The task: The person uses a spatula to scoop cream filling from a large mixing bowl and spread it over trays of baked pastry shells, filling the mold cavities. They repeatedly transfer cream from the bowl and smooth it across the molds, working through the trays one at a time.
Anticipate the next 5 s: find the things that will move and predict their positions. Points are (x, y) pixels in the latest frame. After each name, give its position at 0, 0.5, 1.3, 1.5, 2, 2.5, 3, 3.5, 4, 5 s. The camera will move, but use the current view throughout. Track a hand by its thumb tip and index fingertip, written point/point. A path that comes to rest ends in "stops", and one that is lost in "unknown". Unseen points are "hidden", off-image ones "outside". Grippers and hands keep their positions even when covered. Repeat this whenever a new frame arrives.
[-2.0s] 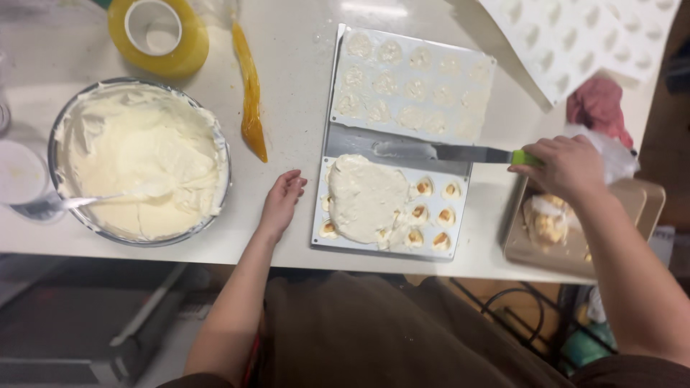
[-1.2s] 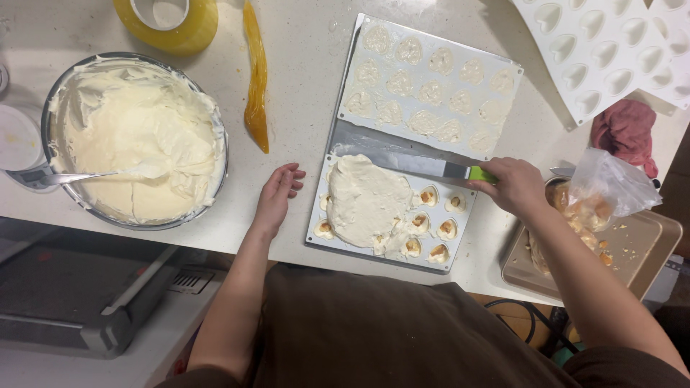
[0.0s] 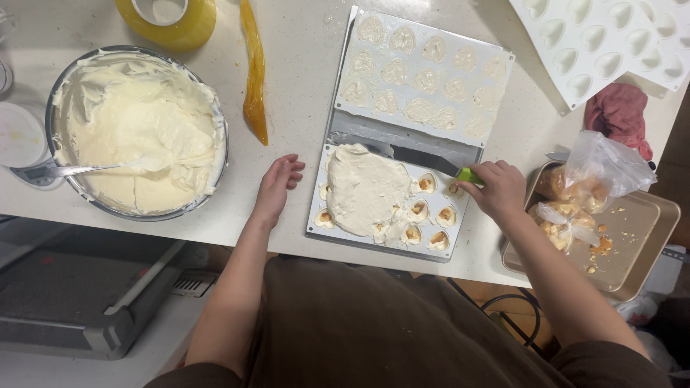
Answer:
green-handled offset spatula: (418, 157) (419, 161) (432, 203) (443, 210) (429, 231) (415, 212) (250, 169) (385, 231) (327, 223) (411, 240)
left hand: (285, 160)/(297, 158) (285, 158)/(296, 155) (281, 152)/(294, 149) (283, 148)/(296, 147) (281, 171)/(292, 168) (257, 219)/(274, 213) (219, 242)/(241, 232) (268, 237)/(283, 234) (274, 235)/(286, 233) (307, 210)/(317, 208)
right hand: (457, 184)/(471, 171) (458, 186)/(470, 174) (477, 227)/(493, 223) (477, 248)/(496, 244) (432, 279)/(448, 276) (406, 294)/(424, 286) (289, 236)/(298, 223) (363, 277)/(367, 279) (329, 258)/(313, 257) (407, 275)/(391, 271)

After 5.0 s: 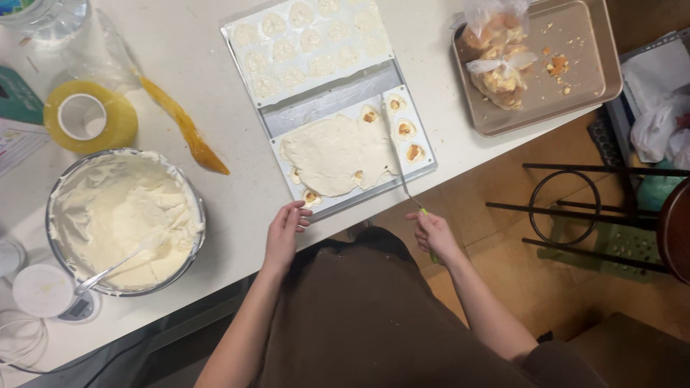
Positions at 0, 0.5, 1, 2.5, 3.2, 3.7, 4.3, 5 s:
green-handled offset spatula: (403, 181) (410, 172) (412, 171) (350, 196) (327, 193) (370, 169) (423, 149) (356, 127)
left hand: (295, 208)/(305, 203) (294, 208)/(304, 202) (277, 210)/(280, 202) (278, 206)/(284, 199) (278, 207)/(286, 200) (272, 209)/(281, 201) (260, 206)/(270, 201) (266, 211)/(278, 203)
right hand: (419, 211)/(406, 218) (433, 208)/(417, 218) (432, 201)/(419, 213) (376, 234)/(364, 244) (339, 245)/(346, 235) (373, 223)/(381, 213) (431, 202)/(436, 190) (412, 186)/(416, 166)

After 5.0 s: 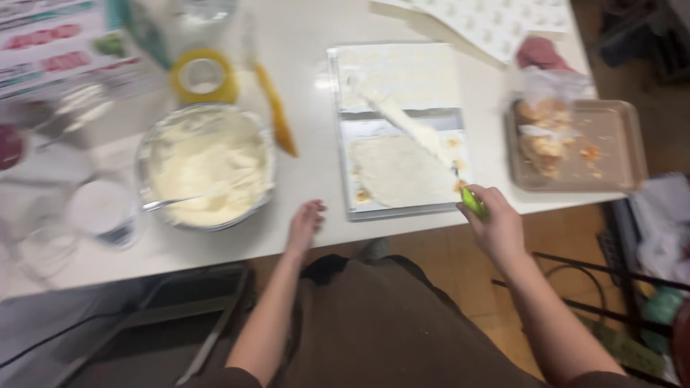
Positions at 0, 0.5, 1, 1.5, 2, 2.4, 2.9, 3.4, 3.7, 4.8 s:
green-handled offset spatula: (425, 145) (251, 197) (309, 224) (374, 269) (362, 208) (369, 200) (417, 195) (456, 192) (468, 192) (472, 259)
left hand: (314, 202)/(323, 201) (246, 279)/(256, 266) (246, 273)/(260, 262) (296, 261)/(307, 257) (309, 216)/(308, 212) (307, 221)/(308, 217) (308, 221)/(312, 216) (301, 212)/(305, 209) (294, 209)/(299, 208) (287, 215)/(290, 213)
right hand: (460, 207)/(468, 190) (286, 218)/(286, 230) (341, 253)/(342, 266) (406, 305)/(405, 322) (374, 257)/(376, 251) (369, 250)/(374, 248) (406, 240)/(413, 241) (448, 233)/(454, 235) (463, 238)/(464, 237) (477, 307)/(474, 308)

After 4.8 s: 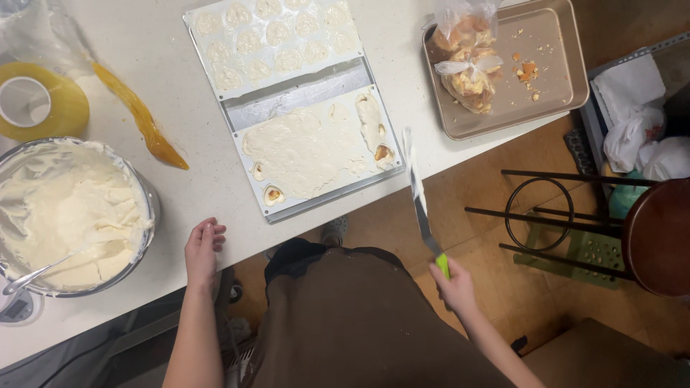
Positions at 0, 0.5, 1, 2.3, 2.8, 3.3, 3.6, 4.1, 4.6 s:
green-handled offset spatula: (422, 216) (369, 172) (393, 174) (374, 207) (354, 193) (294, 212) (284, 223) (313, 227) (320, 253)
left hand: (210, 225)/(216, 219) (211, 227)/(218, 222) (211, 226)/(218, 221) (212, 225)/(219, 220) (227, 226)/(232, 217) (233, 228)/(241, 217) stops
right hand: (432, 265)/(430, 265) (386, 216)/(388, 226) (406, 225)/(407, 231) (393, 247)/(396, 251) (369, 241)/(369, 251) (314, 254)/(320, 266) (308, 263)/(306, 276) (316, 268)/(330, 275) (324, 296)/(336, 296)

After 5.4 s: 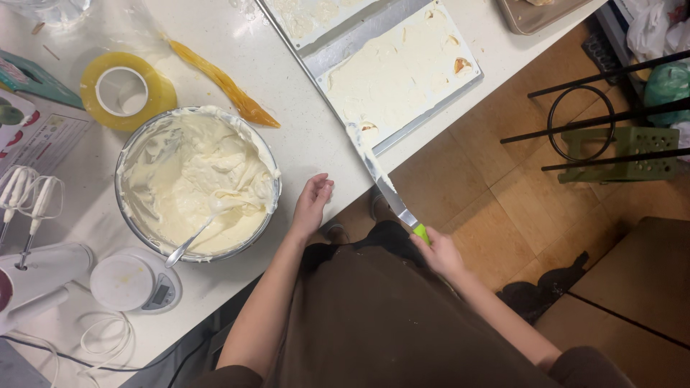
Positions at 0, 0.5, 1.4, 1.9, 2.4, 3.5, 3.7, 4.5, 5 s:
green-handled offset spatula: (392, 197) (453, 163) (447, 85) (400, 111) (370, 142) (460, 74) (457, 67) (497, 145) (488, 113)
left hand: (328, 185)/(329, 174) (327, 184)/(328, 173) (315, 184)/(314, 178) (314, 184)/(313, 178) (321, 181)/(320, 174) (311, 184)/(310, 176) (308, 186)/(306, 181) stops
right hand: (411, 236)/(420, 238) (462, 209)/(465, 212) (473, 121)/(473, 105) (434, 144)/(430, 129) (411, 174)/(404, 160) (486, 115)/(491, 92) (478, 107)/(481, 84) (526, 190)/(529, 169) (522, 146)/(518, 124)

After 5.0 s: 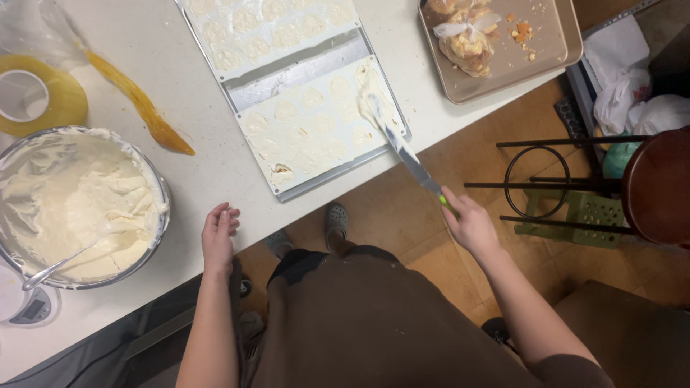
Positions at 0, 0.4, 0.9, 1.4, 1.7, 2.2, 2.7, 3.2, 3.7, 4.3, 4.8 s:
green-handled offset spatula: (417, 170) (438, 181) (443, 183) (445, 185) (418, 171) (431, 193) (421, 200) (361, 210) (402, 194) (407, 178) (424, 196)
right hand: (444, 209)/(443, 187) (465, 225)/(468, 204) (478, 227)/(477, 205) (484, 220)/(481, 201) (445, 216)/(446, 193) (456, 243)/(459, 220) (436, 249)/(443, 229) (375, 263)/(383, 241) (406, 242)/(416, 225) (418, 229)/(425, 211) (450, 244)/(452, 222)

